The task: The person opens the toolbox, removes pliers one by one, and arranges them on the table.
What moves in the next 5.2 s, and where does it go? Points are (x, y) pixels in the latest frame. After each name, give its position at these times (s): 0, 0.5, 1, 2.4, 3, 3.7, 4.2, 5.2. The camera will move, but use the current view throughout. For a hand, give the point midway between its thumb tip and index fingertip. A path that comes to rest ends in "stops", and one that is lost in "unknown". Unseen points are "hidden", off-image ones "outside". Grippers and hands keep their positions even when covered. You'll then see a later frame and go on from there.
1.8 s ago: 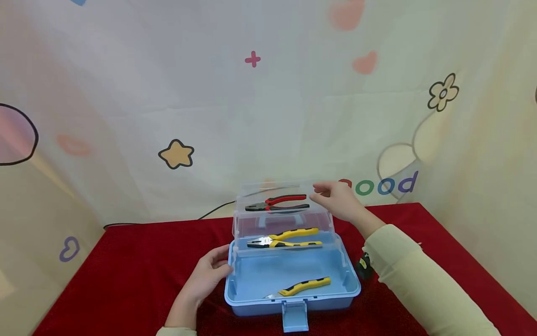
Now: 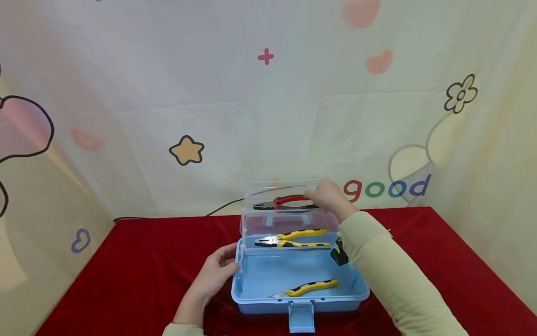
red and black pliers: (284, 203) (283, 204) (282, 202) (279, 203) (278, 202) (283, 198) (287, 200) (302, 203)
right hand: (311, 197) (312, 201) (310, 199) (292, 205) (290, 202) (295, 198) (299, 201) (315, 204)

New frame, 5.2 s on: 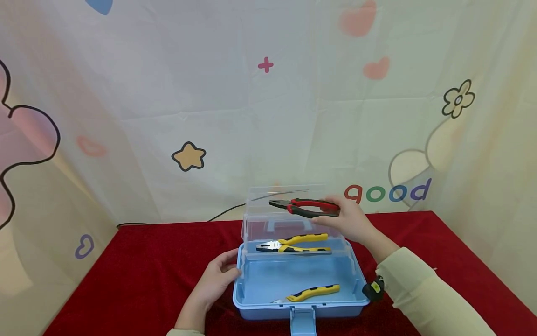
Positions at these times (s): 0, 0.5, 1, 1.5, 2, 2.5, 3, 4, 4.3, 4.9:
red and black pliers: (303, 207) (308, 210) (313, 214) (319, 220) (328, 228) (335, 231) (345, 227) (367, 221) (373, 220) (384, 226)
right hand: (316, 208) (322, 209) (326, 215) (329, 221) (339, 228) (346, 232) (358, 228) (378, 224) (383, 223) (391, 228)

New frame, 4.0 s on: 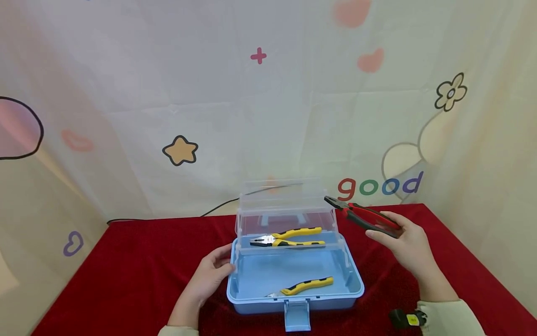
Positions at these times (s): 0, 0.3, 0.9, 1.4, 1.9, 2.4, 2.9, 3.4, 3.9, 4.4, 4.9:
red and black pliers: (360, 215) (366, 214) (376, 219) (379, 225) (380, 227) (382, 230) (383, 232) (385, 235) (387, 238) stops
right hand: (371, 217) (376, 217) (383, 222) (386, 227) (387, 229) (389, 231) (390, 233) (391, 235) (392, 238) (395, 238) (392, 241)

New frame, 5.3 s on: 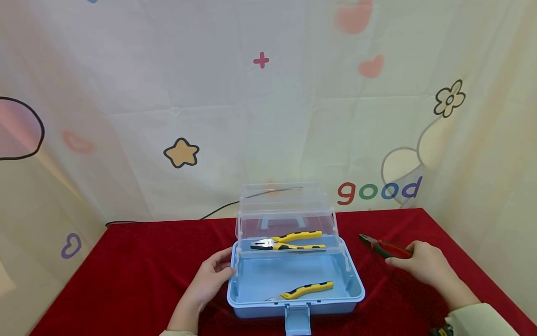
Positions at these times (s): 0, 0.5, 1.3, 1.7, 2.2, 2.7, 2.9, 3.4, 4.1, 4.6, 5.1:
red and black pliers: (385, 248) (381, 254) (377, 256) (376, 258) (377, 258) stops
right hand: (390, 253) (386, 263) (379, 270) (377, 273) (379, 271) (377, 266) (376, 263) (373, 249) (360, 240) (354, 237) (345, 235)

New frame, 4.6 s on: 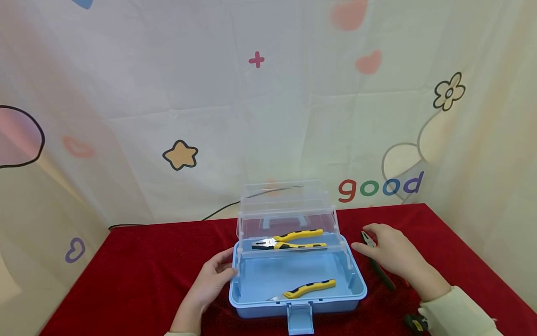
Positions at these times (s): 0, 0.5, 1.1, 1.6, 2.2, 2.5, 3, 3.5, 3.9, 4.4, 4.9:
right hand: (355, 234) (346, 232) (337, 228) (328, 229) (319, 231) (316, 233) (311, 235) stops

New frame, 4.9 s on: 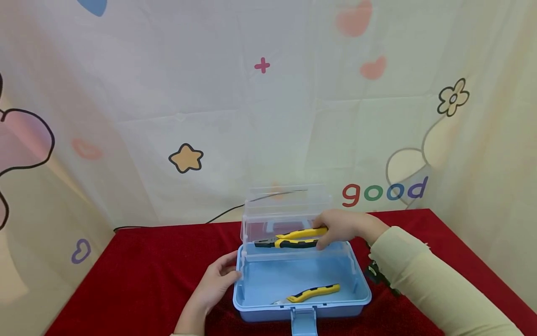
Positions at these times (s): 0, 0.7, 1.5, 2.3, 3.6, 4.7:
yellow and black pliers: (290, 240) (291, 242) (291, 241) (302, 242) (316, 239) (342, 240)
right hand: (314, 239) (314, 243) (313, 238) (323, 240) (338, 240) (364, 244)

